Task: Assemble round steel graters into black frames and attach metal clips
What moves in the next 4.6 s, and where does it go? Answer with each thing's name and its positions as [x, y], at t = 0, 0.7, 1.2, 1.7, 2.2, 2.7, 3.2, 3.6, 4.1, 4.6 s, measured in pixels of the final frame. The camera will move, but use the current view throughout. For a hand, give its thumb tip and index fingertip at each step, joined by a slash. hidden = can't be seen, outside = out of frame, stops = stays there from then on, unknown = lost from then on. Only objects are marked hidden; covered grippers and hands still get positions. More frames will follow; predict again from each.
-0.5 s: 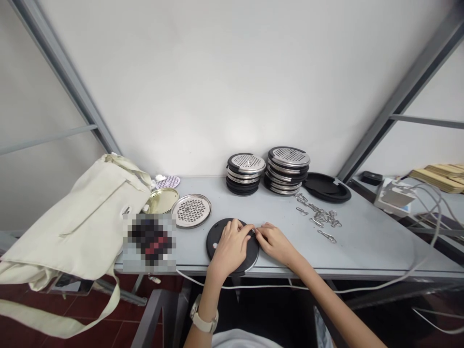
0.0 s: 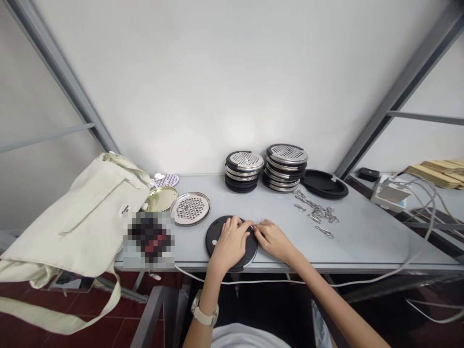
right hand: [254, 227]/[255, 237] [254, 228]/[256, 238] [254, 228]/[257, 239] [253, 231]/[260, 246] [254, 229]/[264, 242] [254, 226]/[260, 239] [255, 228]/[254, 237] [255, 229]/[256, 239] stops

